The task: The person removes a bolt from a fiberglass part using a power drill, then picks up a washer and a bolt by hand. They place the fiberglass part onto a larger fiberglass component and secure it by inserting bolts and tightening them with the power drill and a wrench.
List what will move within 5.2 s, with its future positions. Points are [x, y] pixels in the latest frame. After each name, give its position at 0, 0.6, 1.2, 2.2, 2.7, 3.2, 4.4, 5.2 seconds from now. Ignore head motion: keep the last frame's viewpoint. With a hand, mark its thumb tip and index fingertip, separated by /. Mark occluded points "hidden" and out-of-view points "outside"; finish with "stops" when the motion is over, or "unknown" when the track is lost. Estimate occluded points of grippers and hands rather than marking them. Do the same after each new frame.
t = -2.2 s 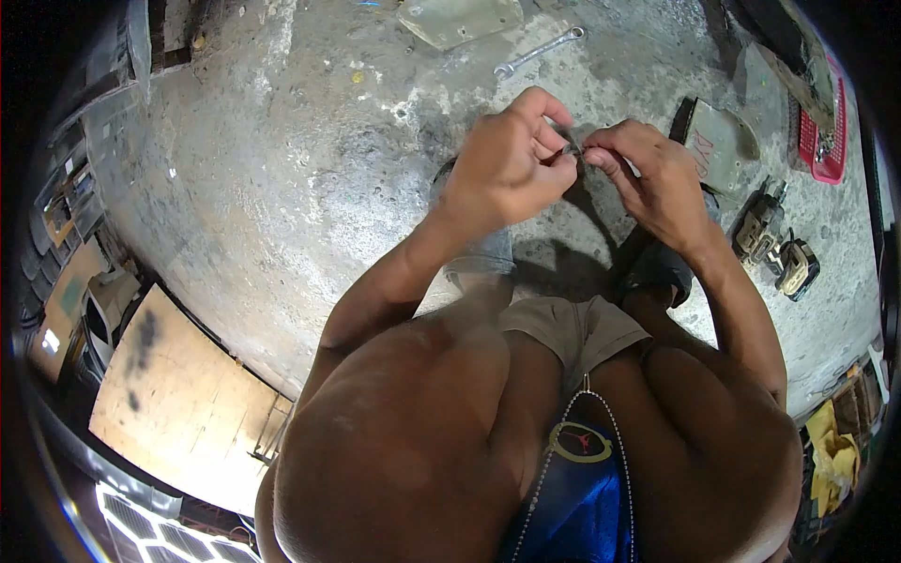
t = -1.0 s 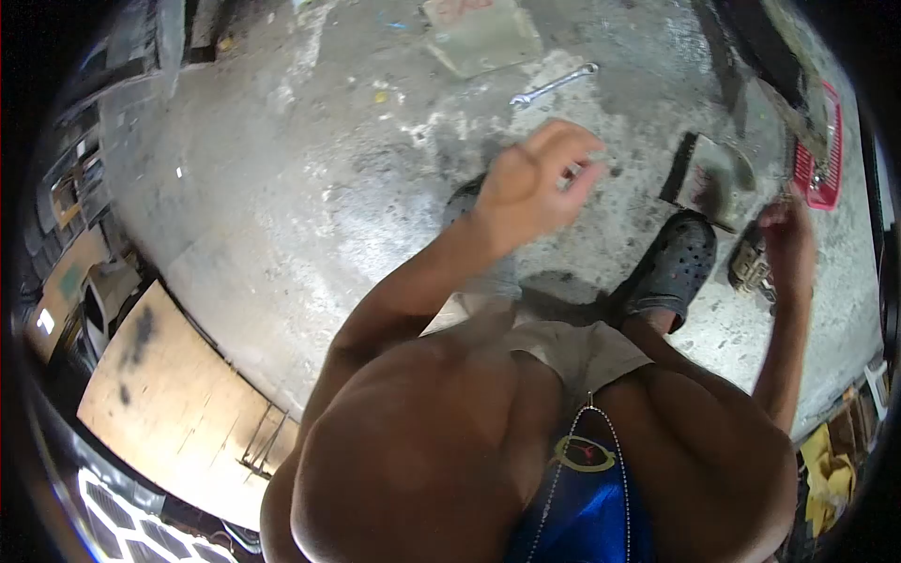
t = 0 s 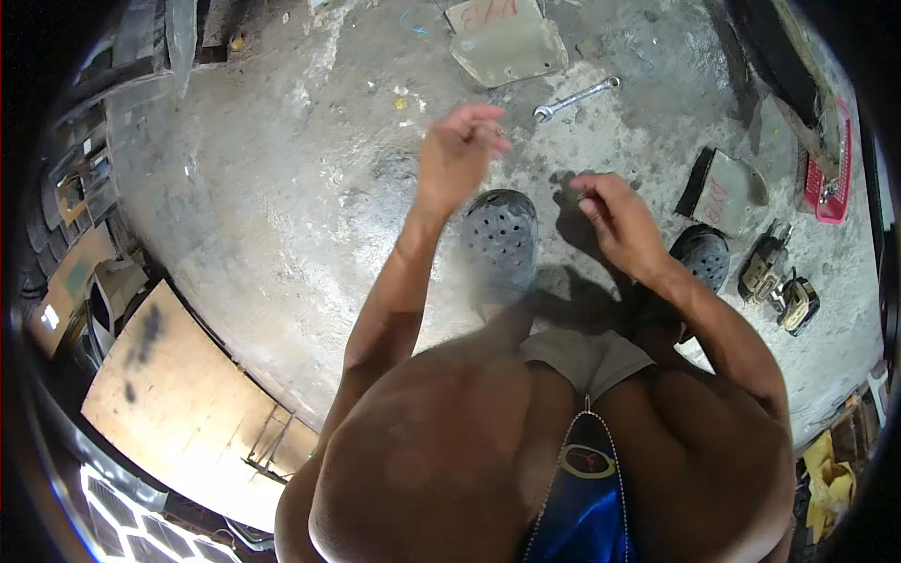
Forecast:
small fiberglass piece with red lettering: [507, 39] [507, 39] [507, 39] [493, 10] [437, 65] [520, 88] [520, 88] [660, 52]
small fiberglass piece with red lettering and black edge: [722, 193] [722, 193] [722, 193] [722, 193] [731, 180] [781, 213] [750, 175] [750, 175]
small metal bolt: [580, 193] [675, 177] [695, 224] [707, 193] hidden hidden hidden hidden
left hand: [492, 125]/[502, 115] [613, 213]/[618, 188] [609, 268]/[622, 259] [526, 58]/[549, 37] [476, 157]/[495, 141] [650, 226]/[654, 207] [678, 249]/[683, 244] [641, 87]/[629, 39]
right hand: [588, 201]/[578, 183] [677, 181]/[680, 174] [702, 233]/[703, 223] [710, 200]/[715, 189] [709, 224]/[701, 209] [794, 230]/[795, 216] [684, 260]/[684, 274] [793, 240]/[790, 234]

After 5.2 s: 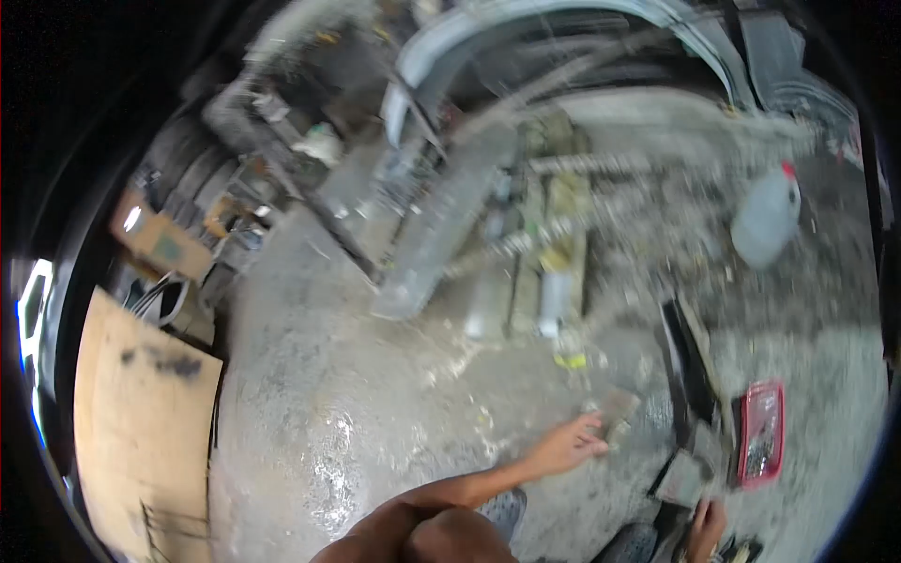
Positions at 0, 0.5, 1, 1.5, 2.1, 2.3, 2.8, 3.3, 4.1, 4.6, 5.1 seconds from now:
cordless power drill: [741, 550] [741, 550] [741, 550] [741, 550] [741, 550] [708, 549] [688, 540] [682, 497] [642, 521] [633, 517] [632, 517]
small fiberglass piece with red lettering: [615, 415] [666, 414] stops
long curved fiberglass part: hidden hidden hidden outside [661, 438] [594, 423] [586, 422] [572, 434] [544, 452] [547, 456] [541, 460]

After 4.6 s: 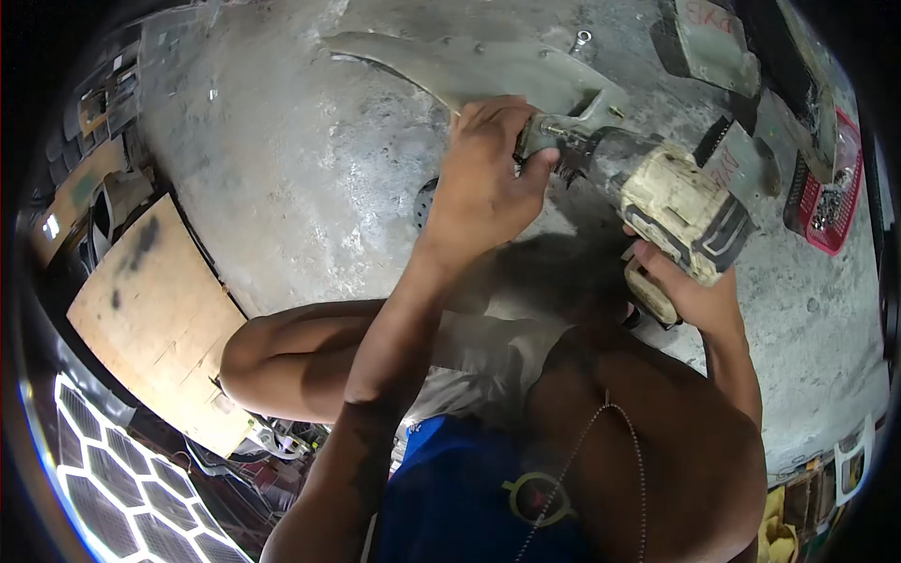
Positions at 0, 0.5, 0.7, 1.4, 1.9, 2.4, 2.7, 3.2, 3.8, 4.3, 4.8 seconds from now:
cordless power drill: [672, 215] [586, 219] [566, 214] [571, 224] [678, 226] [709, 224] [680, 217] [674, 216] [690, 209] [675, 223] [624, 215]
long curved fiberglass part: [486, 77] [479, 85] [479, 89] [481, 90] [494, 87] [506, 81] [506, 86] stops
left hand: [546, 149]/[534, 108] [533, 161]/[527, 123] [530, 165]/[527, 128] [540, 163]/[535, 130] [579, 163]/[573, 138] [581, 163]/[572, 130] [582, 163]/[570, 135] [584, 161]/[570, 136] [570, 123]/[546, 91] [593, 51]/[573, 35] [548, 18]/[540, 8]
right hand: [640, 248]/[644, 215] [643, 257]/[646, 217] [645, 256]/[644, 216] [648, 253]/[647, 218] [684, 273]/[675, 240] [689, 259]/[672, 229] [686, 247]/[665, 218] [688, 253]/[673, 233] [685, 237]/[660, 208] [679, 223]/[662, 209] [679, 227]/[666, 225]

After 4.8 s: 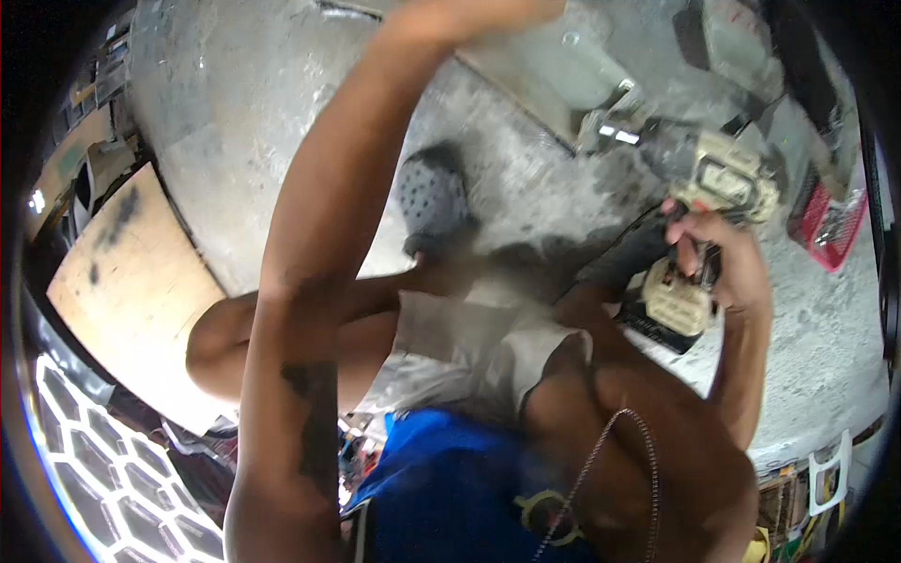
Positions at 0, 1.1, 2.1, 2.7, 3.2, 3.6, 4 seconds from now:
cordless power drill: [700, 204] [705, 199] [695, 208] [703, 207] [724, 222] [726, 219] [721, 233]
silver combination wrench: hidden hidden [498, 35] [540, 121] [530, 85] [595, 39] [617, 55]
right hand: [692, 223]/[677, 220] [692, 211]/[677, 196] [687, 213]/[672, 194] [682, 230]/[676, 203] [695, 248]/[688, 215] [721, 226]/[701, 208] [721, 223]/[709, 201]

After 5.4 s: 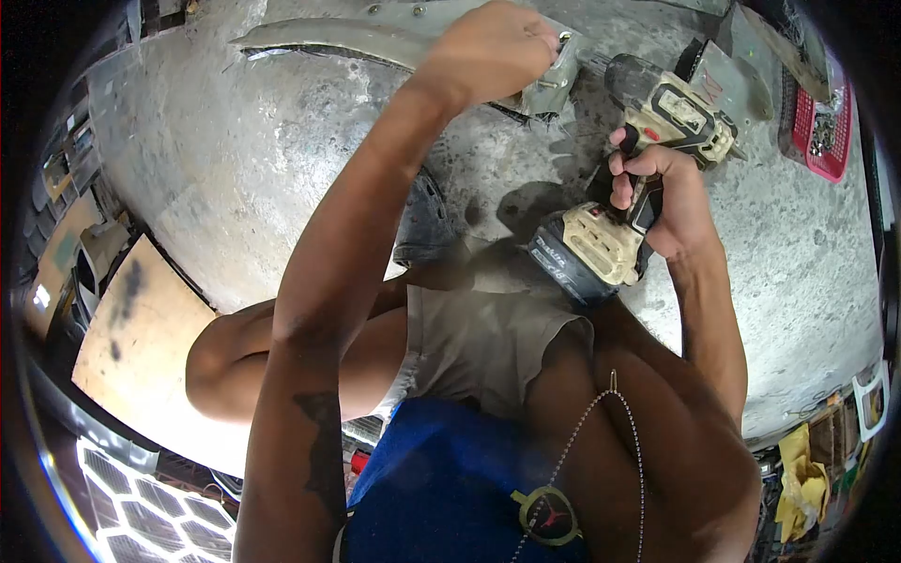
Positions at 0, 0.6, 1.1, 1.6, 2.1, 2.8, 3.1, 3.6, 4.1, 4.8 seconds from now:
cordless power drill: [650, 162] [648, 161] [684, 172] [752, 217] [710, 236] [726, 229] stops
silver combination wrench: [558, 45] [555, 43] [555, 18] outside outside stops
long curved fiberglass part: [415, 39] [415, 39] [415, 39] [415, 39] [415, 39] [420, 82] [425, 99] [411, 96] [406, 102] [432, 96]
left hand: [547, 44]/[545, 58] [543, 46]/[546, 59] [502, 7]/[511, 21] outside outside [517, 147]/[507, 125] [471, 180]/[485, 159] [454, 165]/[483, 158] [460, 161]/[477, 153] [443, 162]/[454, 146]
right hand: [636, 160]/[617, 138] [640, 169]/[625, 144] [682, 184]/[653, 152] [731, 230]/[741, 214] [711, 261]/[713, 239] [727, 246]/[731, 203] [700, 199]/[702, 161] [533, 161]/[518, 137] [532, 162]/[511, 144] [526, 169]/[513, 127]

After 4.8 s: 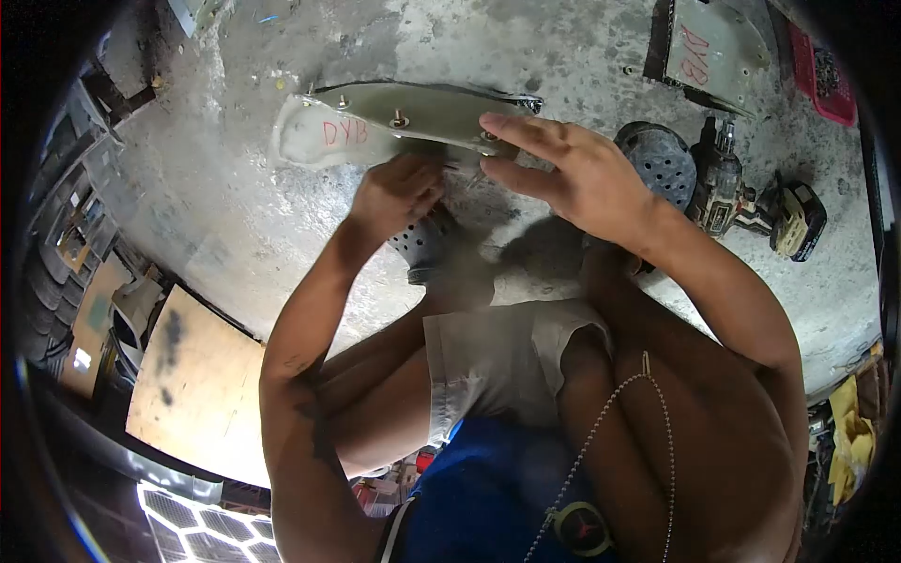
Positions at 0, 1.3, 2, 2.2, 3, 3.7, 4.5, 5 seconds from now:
long curved fiberglass part: [401, 124] [376, 94] stops
metal bolt with washer: hidden [513, 41] [506, 35] [565, 102] [680, 84] [712, 97] [738, 118] [754, 138]
small metal washer: hidden hidden hidden [650, 90] [720, 66] [735, 88] hidden hidden
left hand: [435, 183]/[440, 166] [496, 60]/[505, 34] [498, 60]/[500, 34] [555, 107]/[569, 74] [654, 104]/[657, 68] [680, 116]/[689, 81] [707, 135]/[706, 102] [736, 157]/[726, 142]
right hand: [513, 182]/[487, 142] [510, 202]/[488, 186] [551, 173]/[545, 178] [652, 105]/[636, 79] [731, 105]/[719, 45] [739, 118]/[737, 61] [777, 136]/[770, 107] [794, 139]/[778, 113]

